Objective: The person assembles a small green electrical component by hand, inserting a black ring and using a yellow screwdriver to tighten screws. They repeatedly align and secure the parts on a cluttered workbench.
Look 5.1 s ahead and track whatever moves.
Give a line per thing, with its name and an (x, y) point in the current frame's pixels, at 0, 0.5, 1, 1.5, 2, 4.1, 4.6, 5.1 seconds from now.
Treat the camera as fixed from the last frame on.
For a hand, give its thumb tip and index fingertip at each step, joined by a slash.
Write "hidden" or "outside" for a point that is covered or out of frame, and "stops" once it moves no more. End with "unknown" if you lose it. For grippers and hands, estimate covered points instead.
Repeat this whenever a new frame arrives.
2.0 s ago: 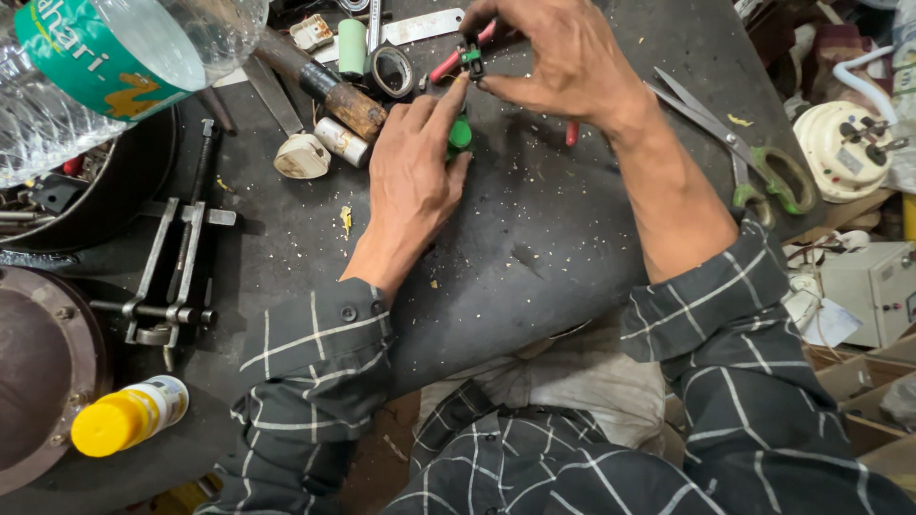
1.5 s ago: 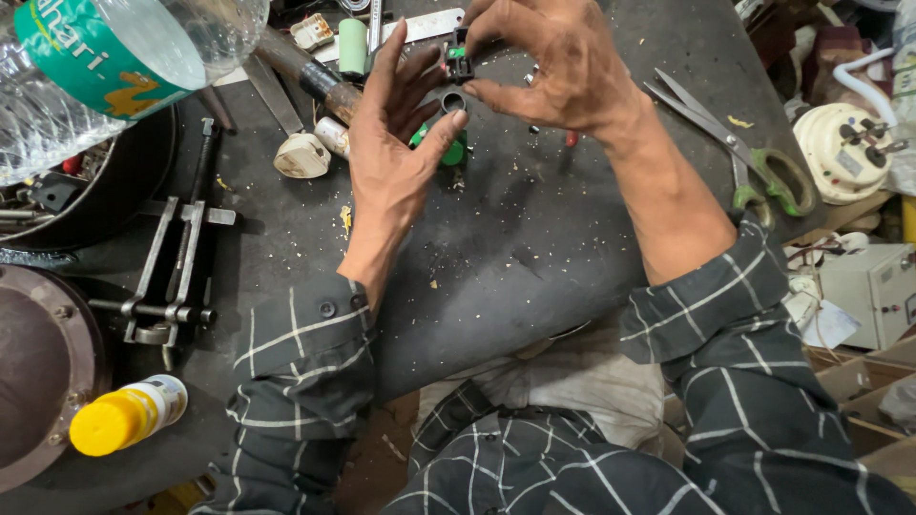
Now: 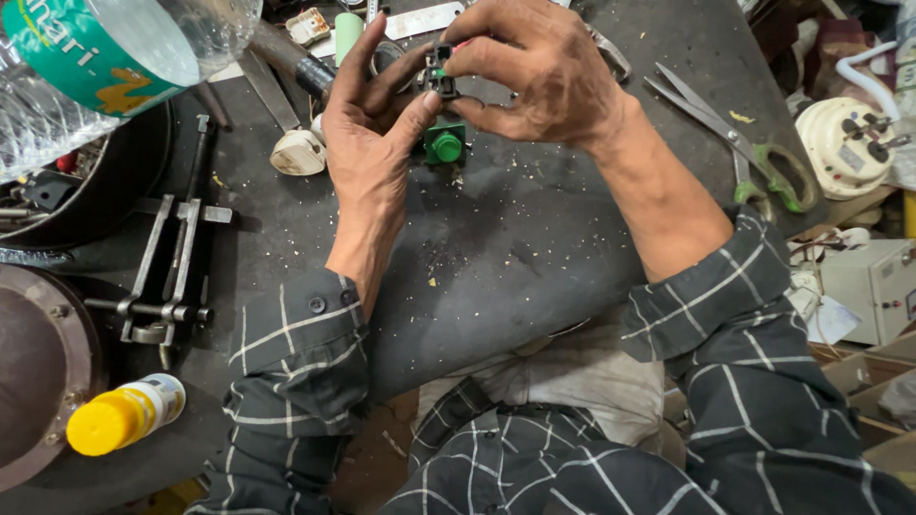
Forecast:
black contact block with green plunger: (441, 72) (435, 75) (430, 79) (425, 84) (441, 91) (418, 95) (429, 101) (426, 104)
yellow-handled screwdriver: hidden hidden hidden (599, 92) (599, 92) (602, 115) (578, 77) (539, 14)
left hand: (440, 99)/(380, 13) (437, 104)/(375, 23) (437, 106)/(378, 21) (434, 102)/(375, 16) (435, 101)/(384, 14) (422, 115)/(390, 36) (424, 122)/(401, 32) (410, 116)/(401, 34)
right hand: (460, 100)/(466, 69) (460, 103)/(463, 81) (447, 98)/(455, 64) (427, 116)/(417, 47) (428, 122)/(420, 60) (588, 108)/(593, 47) unknown

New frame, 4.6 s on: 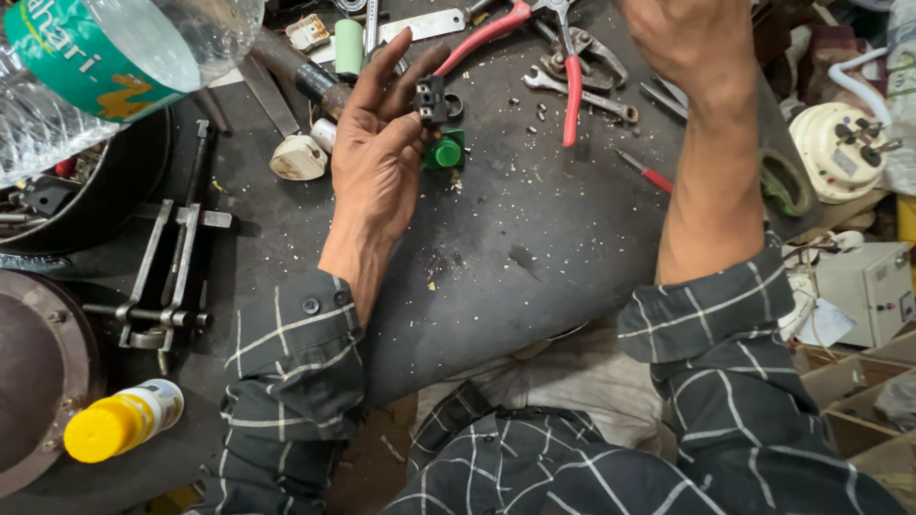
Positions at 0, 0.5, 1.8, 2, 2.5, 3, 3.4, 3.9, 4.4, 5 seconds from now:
yellow-handled screwdriver: (578, 79) (540, 15) (532, 29) (540, 41) (487, 74) (491, 73) (495, 86) (492, 87) (488, 92) hidden
left hand: (424, 122)/(402, 32) (410, 115)/(402, 33) (429, 109)/(409, 28) (438, 112)/(409, 33) (443, 121)/(388, 27) (430, 107)/(384, 34) (435, 118)/(394, 33) (437, 126)/(398, 38) (427, 125)/(405, 39) (415, 104)/(410, 45)

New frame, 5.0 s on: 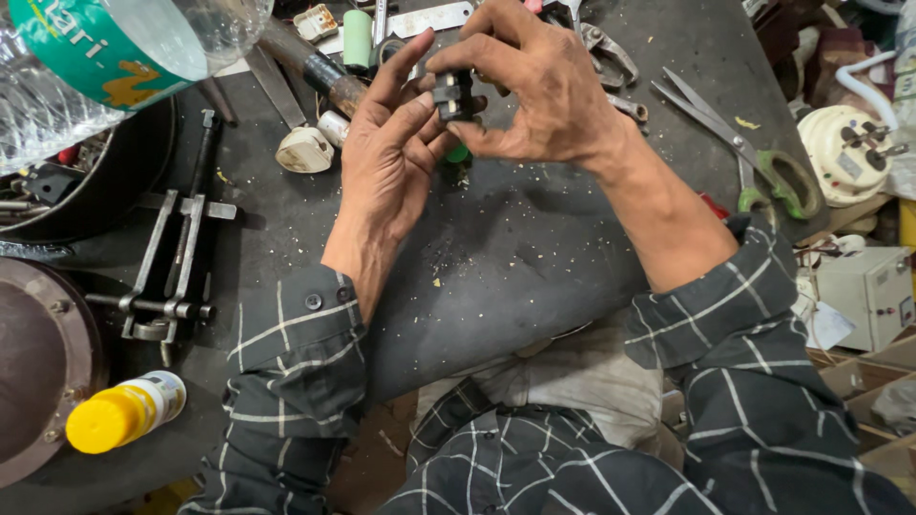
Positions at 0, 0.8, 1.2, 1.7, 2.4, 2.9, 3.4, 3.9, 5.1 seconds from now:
black contact block with green plunger: (452, 94) (442, 85) (436, 80) (432, 81) (432, 81) (429, 83) (431, 82) (428, 80) (420, 76)
yellow-handled screwdriver: hidden hidden (539, 8) (543, 53) (514, 75) (532, 98) (511, 81) (524, 73) (513, 5)
left hand: (425, 97)/(421, 36) (423, 94)/(378, 19) (411, 86)/(347, 16) (408, 82)/(351, 12) (408, 82)/(349, 15) (407, 80)/(348, 12) (407, 82)/(349, 14) (407, 84)/(346, 16) (423, 105)/(372, 5)
right hand: (457, 121)/(450, 64) outside (566, 21)/outside (507, 79)/outside (486, 86)/(510, 48) (466, 89)/(492, 66) (473, 88)/(505, 69) (479, 82)/(506, 40) (502, 24)/outside

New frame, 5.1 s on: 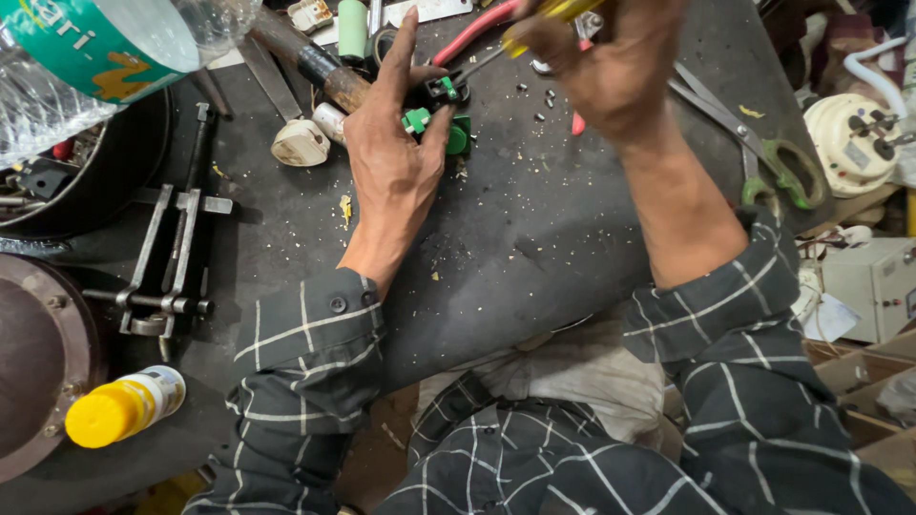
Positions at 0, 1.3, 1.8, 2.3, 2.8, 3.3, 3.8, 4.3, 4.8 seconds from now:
black contact block with green plunger: (445, 89) (453, 89) (449, 87) (462, 86) (470, 89) (468, 84) (453, 76) stops
yellow-handled screwdriver: (541, 24) hidden (515, 54) (540, 55) (543, 69) (525, 76) (524, 66) (512, 67) (504, 69)
left hand: (446, 115)/(402, 23) (451, 115)/(416, 28) (456, 106)/(416, 21) (476, 108)/(411, 17) (476, 108)/(417, 19) (469, 97)/(403, 10) (462, 92)/(384, 3) stops
right hand: (530, 43)/outside outside/(523, 18) (468, 82)/(457, 52) (481, 85)/(474, 58) (484, 98)/(469, 65) (475, 106)/(458, 66) (465, 80)/(452, 49) (461, 80)/(442, 44) (474, 89)/(456, 50)

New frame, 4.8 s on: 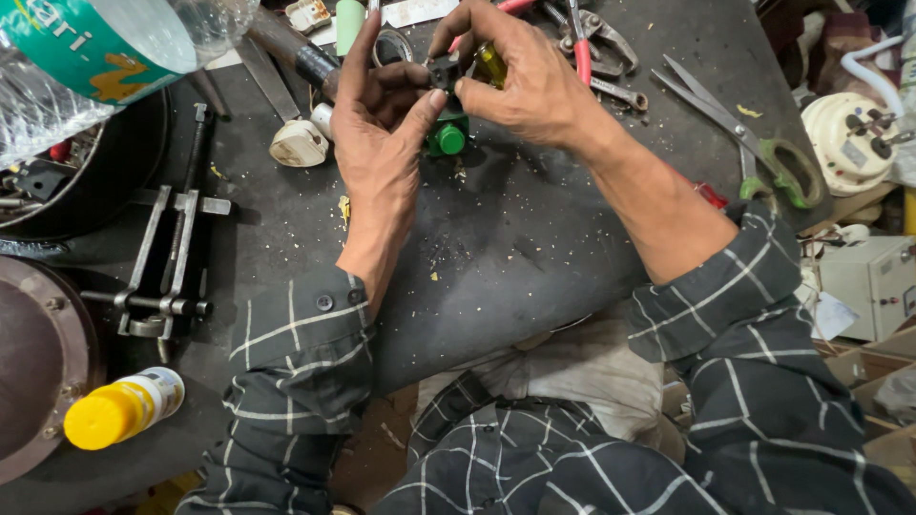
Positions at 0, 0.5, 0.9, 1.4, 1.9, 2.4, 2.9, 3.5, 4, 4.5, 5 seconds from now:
green push-button cap with square base: (448, 137) (448, 137) (448, 137) (448, 137) (448, 137) (448, 137) (448, 137) (369, 149) (369, 145) (357, 142) (372, 147)
black contact block with green plunger: (445, 73) (461, 46) (488, 66) (487, 99) (444, 126) stops
green contact block with metal terminals: hidden hidden hidden (415, 123) (394, 88) (388, 119) (370, 105) (408, 53) (424, 62) (414, 74) (416, 79)
yellow-handled screwdriver: (490, 64) (515, 44) (506, 60) (498, 77) (491, 90) (438, 123) stops
left hand: (452, 86)/outside (448, 87)/outside (426, 134)/(449, 55) (401, 128)/(421, 50) (377, 102)/(343, 27) (396, 116)/(353, 32) (386, 117)/(334, 37) (398, 159)/(389, 72) (360, 133)/(379, 80) (346, 133)/(371, 77) (368, 131)/(382, 81)
right hand: (462, 85)/(444, 45) (468, 58)/(454, 12) (501, 70)/(494, 33) (496, 110)/(490, 58) (492, 104)/(486, 74) (405, 143)/(405, 86) (384, 127)/(376, 91) (404, 51)/(416, 47) (425, 38)/(418, 46) (429, 109)/(433, 66) (429, 105)/(411, 68)

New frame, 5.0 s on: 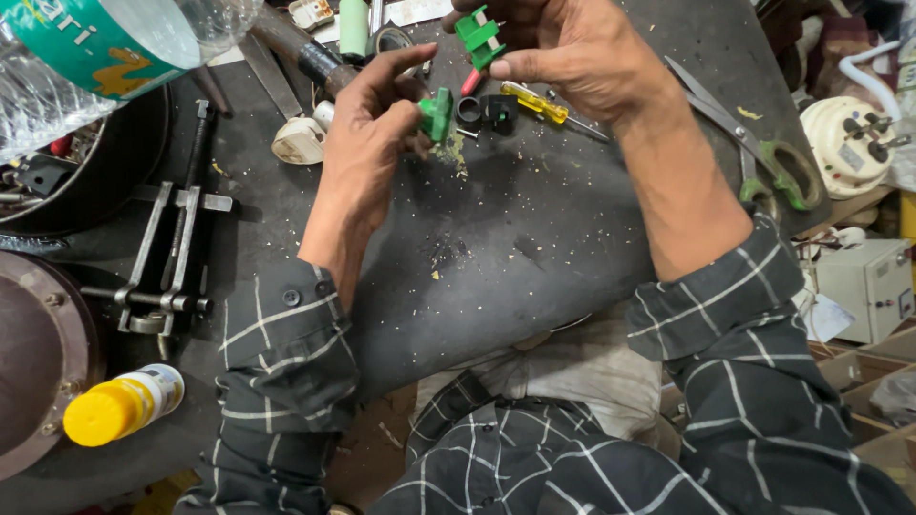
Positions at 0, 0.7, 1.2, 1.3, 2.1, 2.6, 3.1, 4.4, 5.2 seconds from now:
green push-button cap with square base: (435, 116) (426, 99) (423, 96) (423, 96) (421, 92) (422, 91) (411, 80) (420, 50) (431, 42)
green contact block with metal terminals: (479, 37) (455, 86) (447, 92) (447, 92) (444, 83) (444, 85) (436, 80) (439, 65) (451, 58)
left hand: (414, 106)/(432, 43) (402, 97)/(422, 30) (406, 101)/(418, 27) (407, 100)/(417, 24) (407, 102)/(412, 16) (409, 103)/(410, 7) (466, 94)/outside (464, 88)/outside (472, 72)/outside
right hand: (494, 70)/(474, 22) (473, 116)/(445, 58) (468, 117)/(436, 55) (465, 118)/(435, 56) (451, 121)/(439, 46) (449, 125)/(435, 48) (446, 103)/(425, 41) (448, 70)/(426, 16) (448, 66)/outside

